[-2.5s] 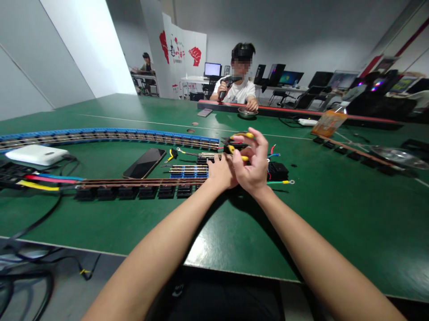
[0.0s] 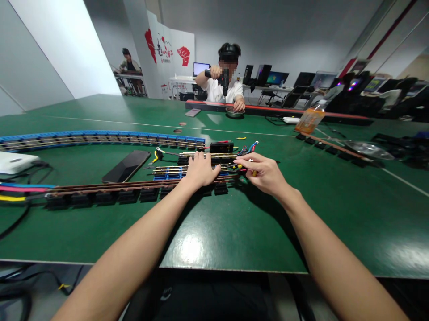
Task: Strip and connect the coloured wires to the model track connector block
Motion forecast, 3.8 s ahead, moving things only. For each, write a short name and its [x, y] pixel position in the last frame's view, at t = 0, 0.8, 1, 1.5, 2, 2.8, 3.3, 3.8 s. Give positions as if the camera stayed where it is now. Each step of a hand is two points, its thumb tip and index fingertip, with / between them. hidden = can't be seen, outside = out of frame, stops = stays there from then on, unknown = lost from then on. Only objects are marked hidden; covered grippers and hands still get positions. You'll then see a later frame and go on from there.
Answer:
yellow-handled pliers: [244, 165] [246, 166] [256, 160] [265, 155] [268, 156] [270, 156] [266, 155] [267, 154]
right hand: [250, 171]/[231, 164] [250, 167]/[235, 158] [255, 161]/[252, 154] [268, 150]/[270, 149] [277, 147]/[280, 149] [286, 146]/[286, 151] [272, 147]/[272, 146] [276, 144]/[275, 144]

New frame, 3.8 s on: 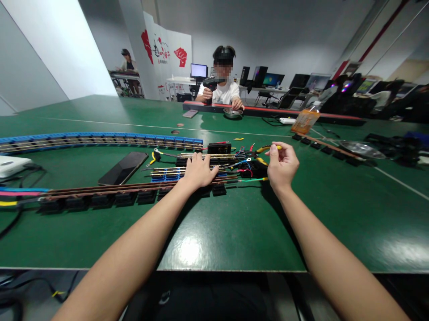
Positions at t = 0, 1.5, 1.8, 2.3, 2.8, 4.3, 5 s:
yellow-handled pliers: [264, 154] [252, 161] [248, 163] [251, 158] [255, 156] [256, 154] [244, 165]
right hand: [273, 145]/[272, 144] [249, 157]/[246, 152] [243, 174]/[242, 154] [246, 161]/[245, 146] [251, 155]/[248, 144] [251, 152]/[246, 146] [245, 166]/[235, 159]

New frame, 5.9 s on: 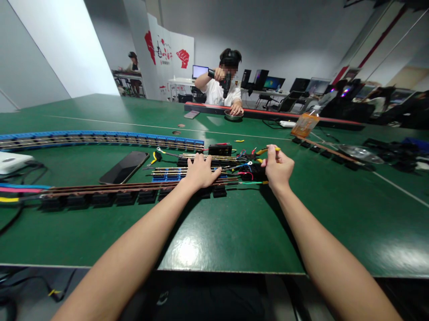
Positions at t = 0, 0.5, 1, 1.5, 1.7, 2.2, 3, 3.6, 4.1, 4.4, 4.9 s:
yellow-handled pliers: [265, 155] [268, 156] [263, 154] [258, 159] [251, 163] [248, 167] [228, 180] [251, 167] [253, 161] stops
left hand: [220, 168]/[210, 157] [220, 168]/[210, 157] [221, 169]/[210, 158] [218, 165]/[210, 158] [217, 164]/[209, 158] [217, 163]/[210, 158] [213, 165]/[212, 167] [215, 166]/[213, 169] [213, 165]/[212, 167] stops
right hand: [270, 145]/[264, 148] [278, 142]/[270, 149] [263, 148]/[260, 145] [272, 147]/[266, 142] [269, 149]/[261, 145] [249, 163]/[246, 156] [219, 194]/[216, 187] [252, 163]/[249, 158] [263, 152]/[260, 149] [263, 153]/[261, 148] [266, 155]/[265, 147]

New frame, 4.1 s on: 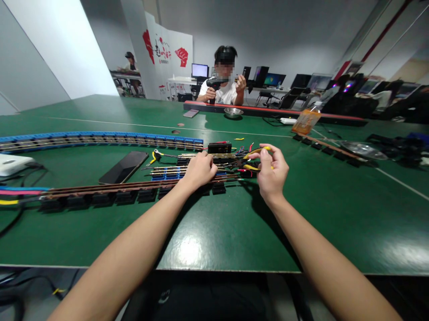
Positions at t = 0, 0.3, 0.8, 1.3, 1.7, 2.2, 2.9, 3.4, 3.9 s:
yellow-handled pliers: [252, 160] [251, 160] [253, 161] [239, 176] [224, 186] [224, 184] [247, 167] [253, 161] [247, 161]
right hand: [262, 150]/[260, 147] [262, 151]/[260, 146] [265, 153]/[264, 145] [233, 178]/[229, 168] [217, 195]/[209, 189] [219, 193]/[210, 184] [252, 159]/[253, 157] [256, 164]/[268, 149] [242, 163]/[254, 146]

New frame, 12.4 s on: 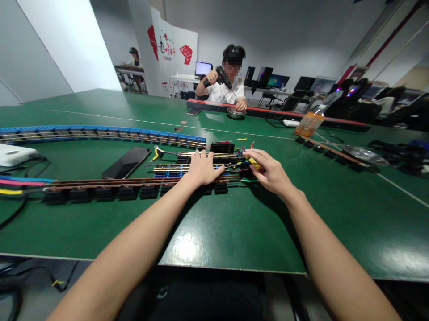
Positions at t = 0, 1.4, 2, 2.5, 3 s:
yellow-handled pliers: [251, 161] [260, 155] [265, 153] stops
right hand: [253, 166]/[242, 155] [258, 160]/[263, 149] [265, 154]/[272, 146] [269, 155]/[273, 143] [269, 158]/[270, 143]

